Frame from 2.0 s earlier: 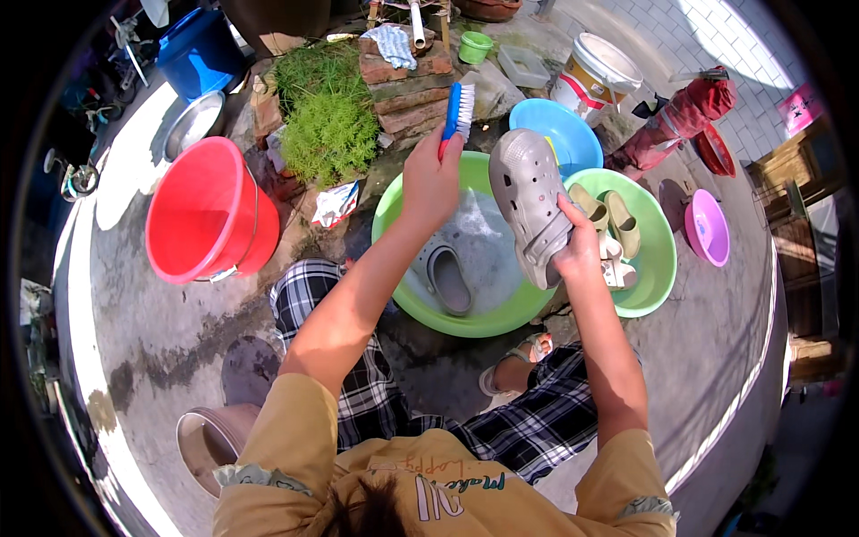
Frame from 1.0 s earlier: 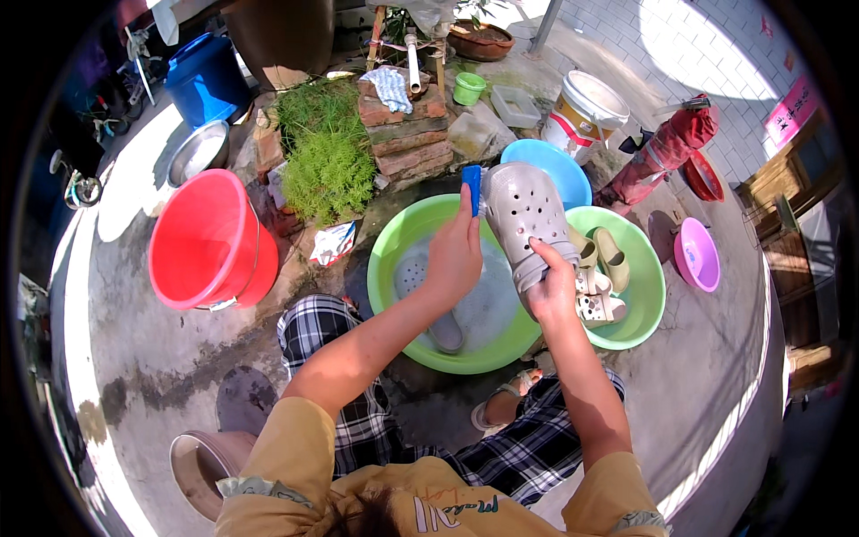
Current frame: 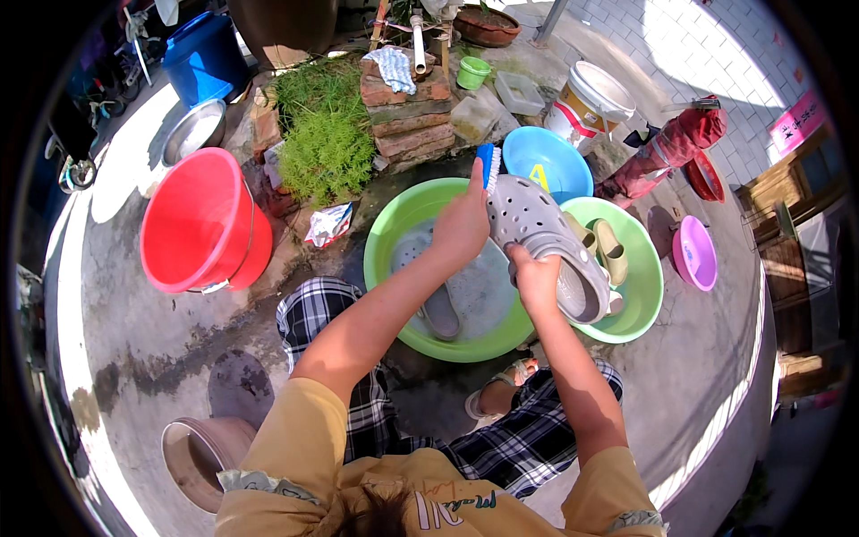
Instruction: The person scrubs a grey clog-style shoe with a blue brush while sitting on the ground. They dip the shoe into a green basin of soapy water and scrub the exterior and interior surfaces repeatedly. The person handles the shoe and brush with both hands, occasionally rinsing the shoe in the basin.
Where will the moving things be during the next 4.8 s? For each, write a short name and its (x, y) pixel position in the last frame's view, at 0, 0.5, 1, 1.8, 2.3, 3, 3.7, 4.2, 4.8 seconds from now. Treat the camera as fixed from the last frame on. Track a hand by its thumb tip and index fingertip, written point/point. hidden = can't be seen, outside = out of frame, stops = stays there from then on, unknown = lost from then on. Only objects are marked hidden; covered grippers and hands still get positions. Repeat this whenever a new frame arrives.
blue scrub brush: (487, 168) (442, 136) (388, 153) (420, 175) (454, 168) (447, 165) (441, 158) (442, 167) (411, 182)
grey clog shoe: (544, 246) (515, 237) (474, 272) (462, 283) (454, 270) (463, 268) stops
left hand: (491, 207)/(484, 168) (438, 157)/(429, 134) (380, 171)/(376, 153) (413, 197)/(409, 174) (445, 194)/(441, 165) (439, 186)/(436, 160) (435, 169)/(429, 153) (433, 180)/(429, 167) (404, 196)/(398, 180)
right hand: (516, 244)/(528, 217) (514, 236)/(519, 233) (467, 265)/(478, 272) (480, 263)/(475, 280) (475, 292)/(478, 299) (555, 190)/(540, 170) (721, 103)/(726, 111) (720, 107)/(724, 113) (646, 120)/(644, 116)

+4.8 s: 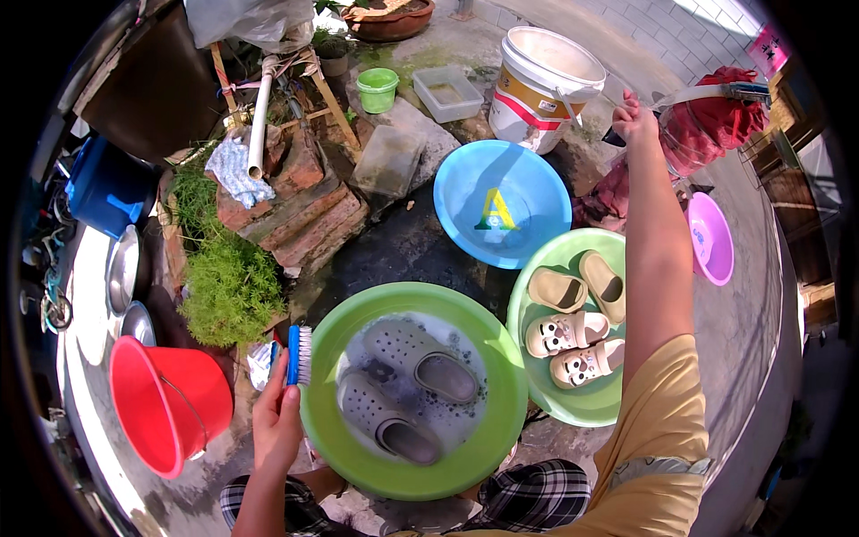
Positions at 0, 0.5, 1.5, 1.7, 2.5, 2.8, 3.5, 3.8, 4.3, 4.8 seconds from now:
blue scrub brush: (298, 357) (294, 353) (290, 355) (287, 357) (287, 358) (286, 358) (284, 368) (282, 371) (298, 389) (336, 421)
left hand: (293, 390)/(284, 357) (290, 387)/(282, 356) (286, 389)/(279, 357) (284, 390)/(276, 359) (284, 391)/(276, 362) (284, 390)/(275, 360) (282, 404)/(270, 360) (280, 412)/(273, 372) (298, 429)/(287, 385) (334, 457)/(322, 412)
right hand: (629, 97)/(625, 92) (642, 75)/(633, 69) (655, 86)/(649, 105) (643, 93)/(639, 96) (650, 105)/(646, 101) (639, 92)/(631, 99) (750, 99)/(749, 80) (753, 90)/(745, 73) (686, 264)/(671, 258) (765, 453)/(762, 404)

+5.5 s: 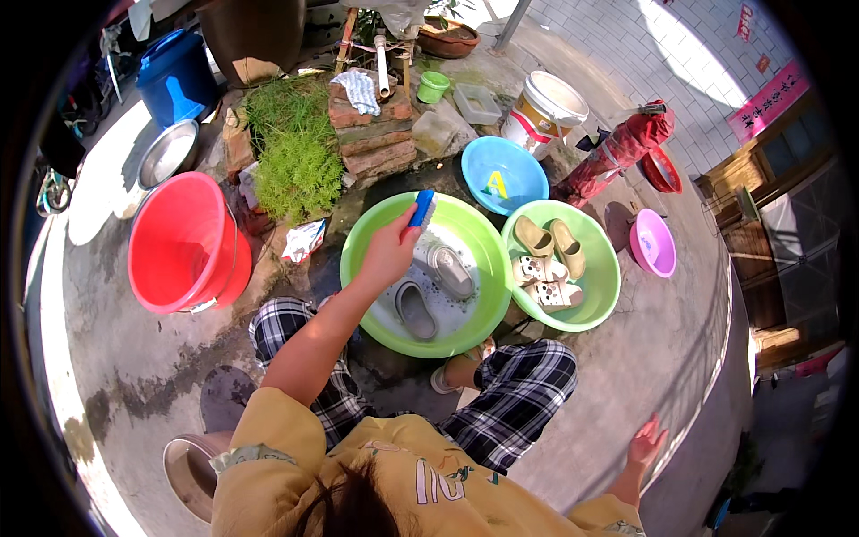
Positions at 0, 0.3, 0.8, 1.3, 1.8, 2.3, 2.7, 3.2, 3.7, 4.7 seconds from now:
right hand: (636, 432)/(632, 427) (662, 398)/(658, 390) outside outside outside outside outside outside outside outside

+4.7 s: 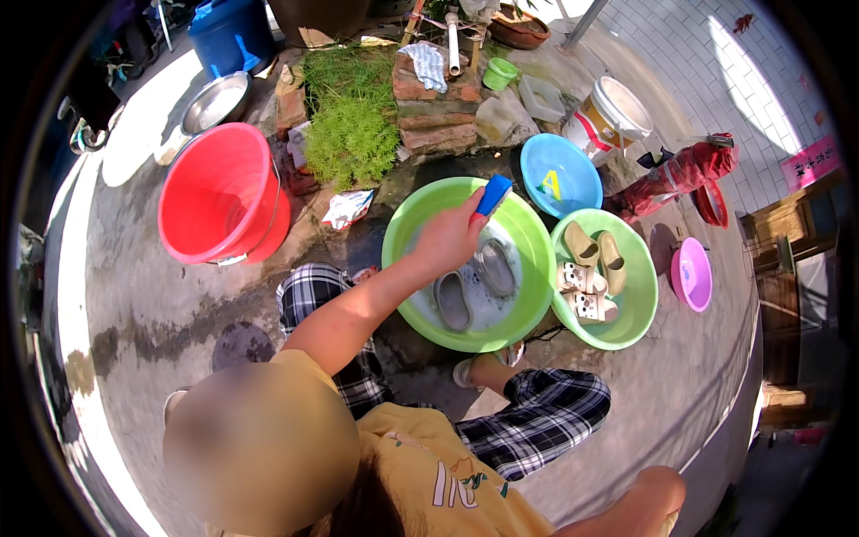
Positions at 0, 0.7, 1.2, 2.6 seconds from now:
blue scrub brush: (493, 197) (488, 198) (492, 204) (417, 253)
left hand: (483, 222)/(480, 191) (479, 221)/(476, 190) (482, 226)/(482, 194) (410, 264)/(413, 243)
right hand: outside outside outside (555, 269)/(554, 273)

